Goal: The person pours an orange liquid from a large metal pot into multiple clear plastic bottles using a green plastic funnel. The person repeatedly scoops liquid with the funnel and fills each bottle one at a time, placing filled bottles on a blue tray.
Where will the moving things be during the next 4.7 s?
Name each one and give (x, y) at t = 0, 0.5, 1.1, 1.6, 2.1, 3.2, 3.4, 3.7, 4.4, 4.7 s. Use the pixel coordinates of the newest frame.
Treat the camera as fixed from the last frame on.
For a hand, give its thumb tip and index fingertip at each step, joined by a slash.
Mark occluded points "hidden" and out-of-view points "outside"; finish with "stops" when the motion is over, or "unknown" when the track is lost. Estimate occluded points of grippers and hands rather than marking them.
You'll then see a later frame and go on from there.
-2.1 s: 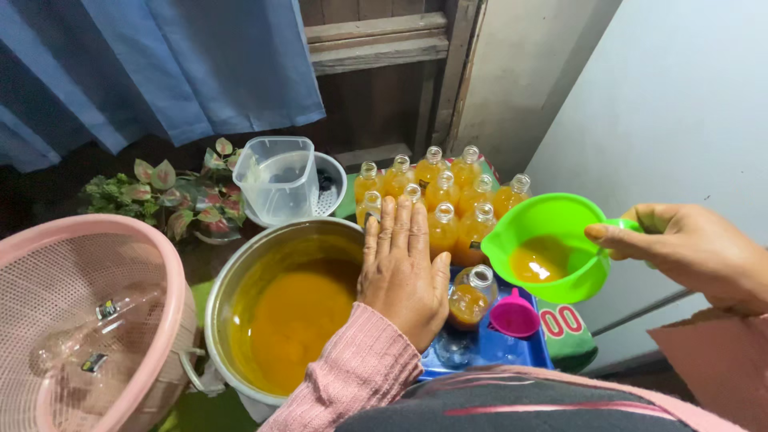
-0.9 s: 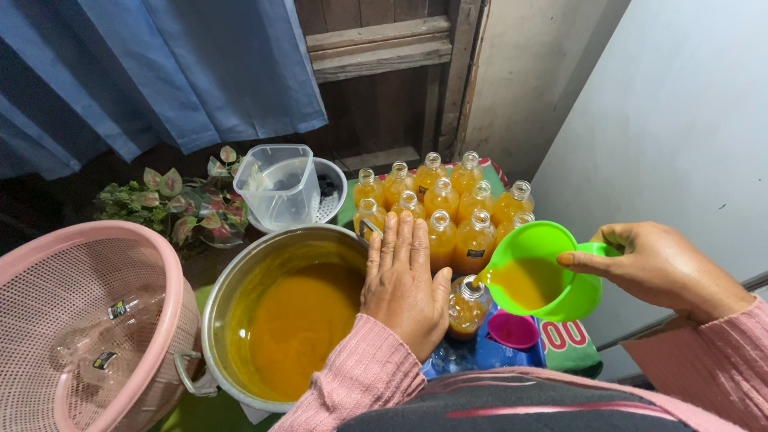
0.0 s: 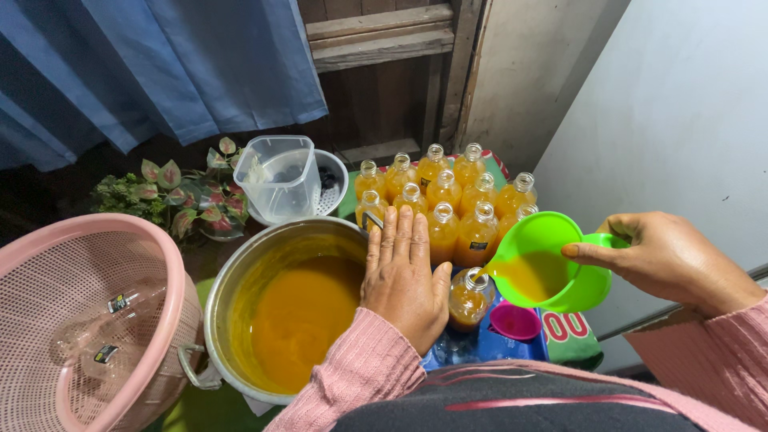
left hand: (448, 266)/(415, 213) (447, 267)/(415, 212) (447, 261)/(410, 209) (445, 260)/(408, 209) (445, 262)/(408, 209) (447, 261)/(413, 207) (446, 259)/(411, 207) (440, 257)/(406, 205) stops
right hand: (572, 254)/(612, 238) (572, 254)/(611, 239) (571, 254)/(615, 238) (570, 253)/(617, 231) (570, 253)/(619, 229) (557, 255)/(603, 234) (556, 256)/(602, 233) (558, 256)/(601, 229) (555, 254)/(598, 225) (551, 256)/(592, 225)

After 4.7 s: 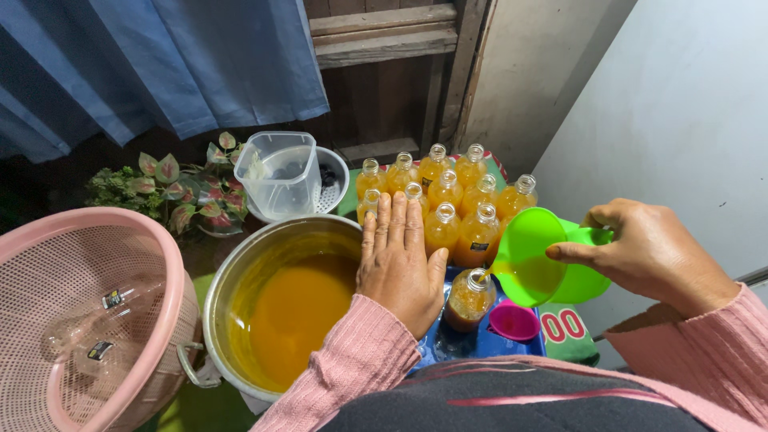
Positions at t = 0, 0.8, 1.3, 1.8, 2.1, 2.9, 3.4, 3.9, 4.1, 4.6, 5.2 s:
green plastic measuring cup: (548, 257) (539, 260) (534, 259) (531, 259) (531, 256) (444, 225) (336, 257) (328, 266) (332, 275) (324, 290) (323, 290)
left hand: (443, 251)/(407, 198) (443, 253)/(407, 198) (443, 252)/(406, 199) (443, 252)/(406, 200) (444, 254)/(408, 200) (351, 258)/(300, 217) (258, 250)/(202, 212) (230, 226)/(190, 182) (228, 236)/(194, 190) (237, 261)/(206, 217) (242, 258)/(215, 215)
right hand: (554, 254)/(595, 224) (535, 257)/(572, 232) (531, 259)/(568, 232) (525, 261)/(560, 238) (526, 263)/(561, 242) (480, 209)/(490, 212) (356, 264)/(372, 252) (332, 284)/(345, 272) (335, 293)/(346, 282) (329, 307)/(341, 295) (359, 289)/(356, 289)

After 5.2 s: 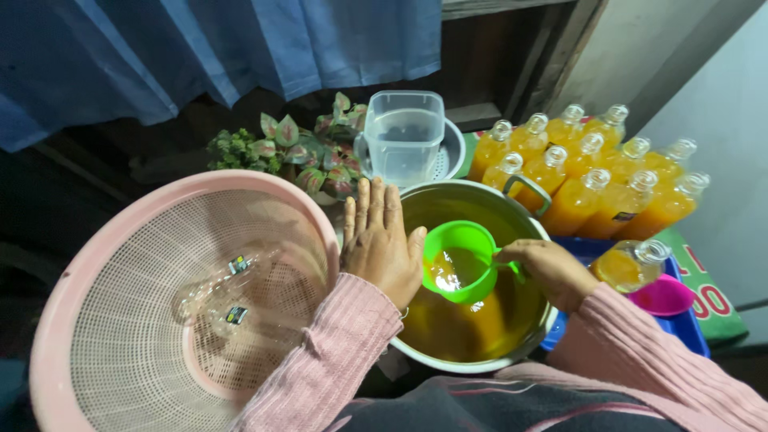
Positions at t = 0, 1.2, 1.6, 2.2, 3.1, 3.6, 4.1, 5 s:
green plastic measuring cup: (460, 262) outside outside (765, 236) outside outside outside outside
left hand: (421, 229)/(387, 182) (673, 216)/(627, 156) (678, 220)/(634, 161) stops
right hand: (505, 261)/(496, 262) outside outside outside outside outside stops

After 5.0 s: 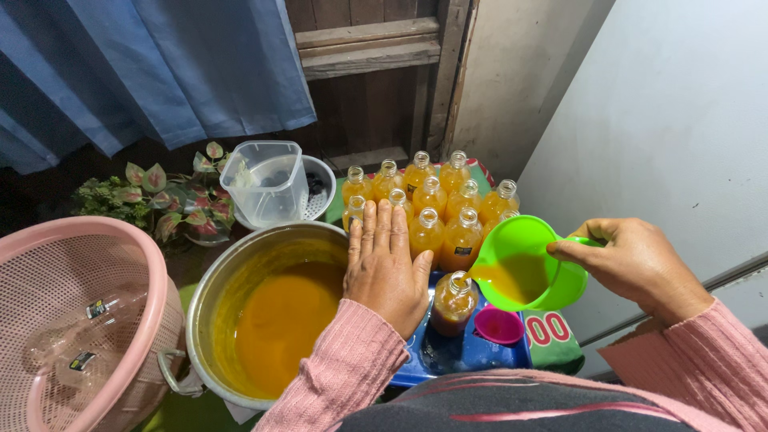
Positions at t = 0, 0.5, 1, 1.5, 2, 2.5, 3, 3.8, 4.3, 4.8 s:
green plastic measuring cup: (530, 264) (531, 263) (531, 263) (530, 263) (528, 264) (526, 263) (525, 264) (523, 265) (518, 266) (513, 267)
right hand: (555, 249)/(573, 255) (555, 247)/(574, 253) (555, 246)/(574, 252) (553, 247)/(573, 251) (549, 248)/(571, 248) (543, 248)/(567, 244) (537, 250)/(565, 247) (531, 253)/(560, 241) (522, 254)/(553, 235) (514, 257)/(542, 236)

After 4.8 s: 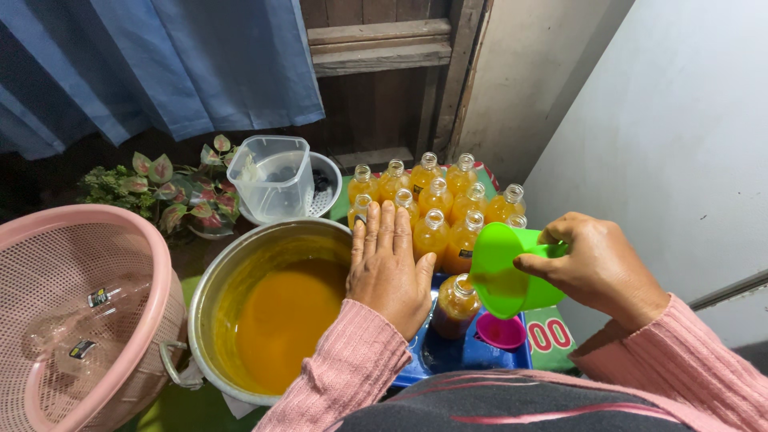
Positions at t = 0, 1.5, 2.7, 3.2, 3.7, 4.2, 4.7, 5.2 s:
green plastic measuring cup: (517, 269) (497, 249) (319, 298) (320, 307) (299, 333) (302, 287) (465, 242) (522, 264)
left hand: (431, 257)/(396, 208) (416, 260)/(379, 213) (224, 293)/(196, 255) (230, 298)/(205, 260) (228, 293)/(203, 256) (239, 257)/(214, 220) (351, 241)/(327, 195) (413, 258)/(386, 212)
right hand: (518, 259)/(547, 239) (526, 231)/(535, 237) (326, 316)/(336, 301) (332, 327)/(339, 315) (320, 338)/(333, 329) (342, 284)/(341, 293) (519, 234)/(517, 252) (568, 253)/(581, 270)

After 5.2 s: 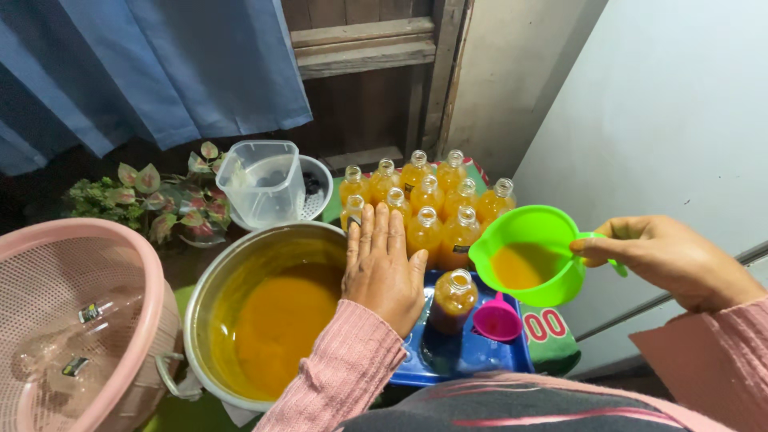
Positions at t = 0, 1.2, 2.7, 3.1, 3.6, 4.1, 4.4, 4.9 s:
green plastic measuring cup: (529, 256) (525, 266) (530, 267) (532, 266) (532, 265) (532, 265) (531, 265) (502, 260)
right hand: (576, 243)/(589, 260) (557, 256)/(580, 267) (554, 257)/(580, 260) (554, 257)/(582, 260) (550, 257)/(579, 258) (548, 257)/(577, 260) (549, 257)/(577, 260) (549, 239)/(560, 261)

